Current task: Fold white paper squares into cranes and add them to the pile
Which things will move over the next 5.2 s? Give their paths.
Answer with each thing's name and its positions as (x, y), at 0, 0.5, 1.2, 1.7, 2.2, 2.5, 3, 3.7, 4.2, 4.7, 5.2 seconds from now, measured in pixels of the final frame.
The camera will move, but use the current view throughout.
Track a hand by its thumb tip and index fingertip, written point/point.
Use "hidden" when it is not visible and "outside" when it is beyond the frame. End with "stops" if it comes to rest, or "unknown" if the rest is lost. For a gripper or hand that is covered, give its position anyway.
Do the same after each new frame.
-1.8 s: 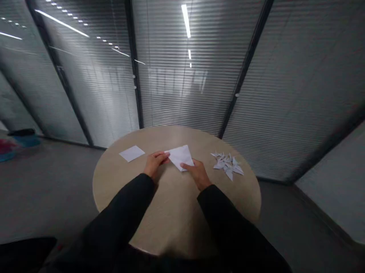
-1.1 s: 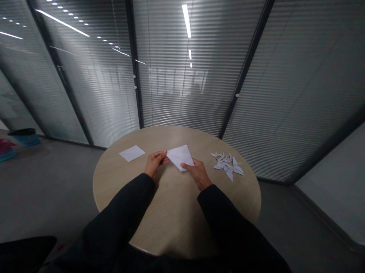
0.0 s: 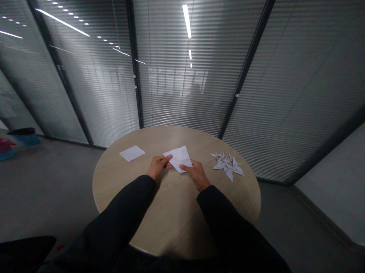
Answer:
left hand: (174, 155)/(173, 160) (177, 156)/(175, 161) (177, 158)/(173, 163) (179, 161)/(175, 165) (179, 162)/(177, 165) (179, 162)/(173, 167) (180, 163)/(176, 167) (179, 163)/(176, 169) (180, 163)/(177, 168) (181, 164)/(178, 168) (180, 163)/(174, 171)

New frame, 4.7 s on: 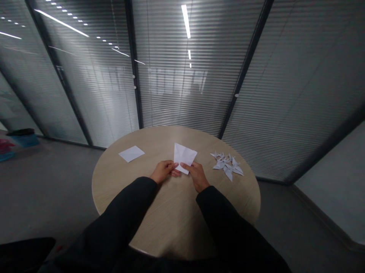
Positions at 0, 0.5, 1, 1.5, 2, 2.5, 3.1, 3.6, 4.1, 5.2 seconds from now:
white origami paper: (184, 157) (184, 158) (180, 161) (176, 165) (174, 167) (172, 168) (172, 169) (173, 173) (171, 175) (174, 182)
left hand: (180, 164)/(178, 168) (179, 163)/(174, 171) (175, 157)/(175, 157) (172, 156)/(173, 159) (172, 156)/(172, 160) (168, 153)/(171, 157) (174, 157)/(173, 158) (173, 156)/(173, 159) (171, 154)/(170, 160) (177, 160)/(175, 166)
right hand: (180, 163)/(180, 162) (180, 164)/(179, 163) (177, 167)/(177, 164) (178, 164)/(177, 160) (181, 162)/(176, 156) (181, 167)/(171, 158) (181, 162)/(176, 160) (174, 167)/(175, 171) (173, 170)/(174, 173) (174, 170)/(174, 174)

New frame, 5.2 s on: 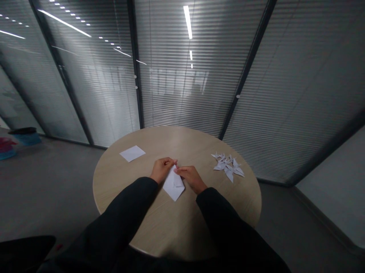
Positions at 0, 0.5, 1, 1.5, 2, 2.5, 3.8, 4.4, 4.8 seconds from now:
white origami paper: (174, 183) (175, 185) (169, 172) (176, 170) (177, 169) (180, 166) (176, 163) (179, 172) (174, 173)
left hand: (178, 161)/(176, 166) (177, 161)/(175, 168) (166, 153)/(167, 158) (172, 155)/(170, 159) (176, 161)/(173, 159) (173, 162)/(172, 160) (172, 159)/(169, 157) (177, 165)/(174, 165) (177, 164)/(175, 165)
right hand: (174, 170)/(175, 175) (173, 169)/(176, 177) (172, 176)/(173, 159) (180, 164)/(178, 166) (182, 163)/(180, 166) unknown

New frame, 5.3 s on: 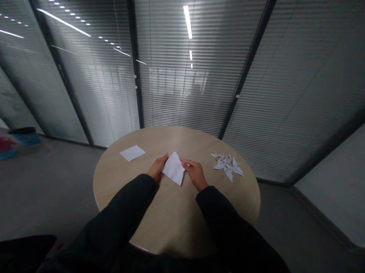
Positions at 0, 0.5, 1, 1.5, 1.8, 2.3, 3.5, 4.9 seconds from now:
white origami paper: (174, 168) (175, 166) (175, 167) (176, 169) (176, 171) (175, 173) (175, 165) (179, 157)
left hand: (170, 154)/(173, 161) (170, 158)/(175, 158) (176, 160)/(177, 161) (176, 162)/(176, 164) (177, 162)/(177, 165) (178, 162)/(180, 163) (177, 166)/(174, 157) (174, 162)/(174, 158)
right hand: (181, 163)/(179, 160) (184, 162)/(181, 159) (182, 162)/(180, 159) (184, 160)/(180, 161) (181, 165)/(180, 162) (181, 165)/(182, 164) (181, 164)/(180, 157) (184, 160)/(186, 156)

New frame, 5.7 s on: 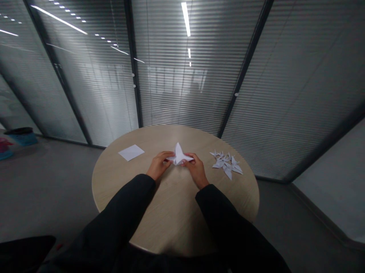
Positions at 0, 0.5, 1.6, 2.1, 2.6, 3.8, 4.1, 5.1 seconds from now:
left hand: (172, 161)/(176, 156) (172, 162)/(174, 155) (172, 162)/(174, 150) (173, 161)/(175, 153) (172, 160)/(175, 152) (174, 161)/(174, 148) (174, 162)/(178, 155) (176, 162)/(174, 152)

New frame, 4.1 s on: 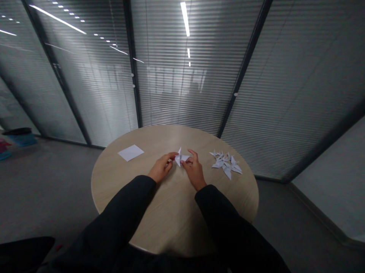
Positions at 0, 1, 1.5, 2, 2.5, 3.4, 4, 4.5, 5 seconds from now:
white origami paper: (181, 158) (177, 158) (177, 158) (176, 160) (176, 164) (177, 167) (179, 169) (176, 172) (173, 168)
left hand: (173, 162)/(178, 155) (176, 162)/(174, 153) (176, 160)/(174, 161) (176, 160)/(174, 162) (176, 160)/(175, 162) (176, 159)/(175, 159) (177, 162)/(180, 160) (177, 165)/(180, 154) (176, 160)/(175, 163)
right hand: (182, 161)/(187, 150) (179, 162)/(182, 158) (177, 164)/(180, 161) (178, 163)/(177, 164) (178, 163)/(177, 164) (179, 161)/(179, 162) stops

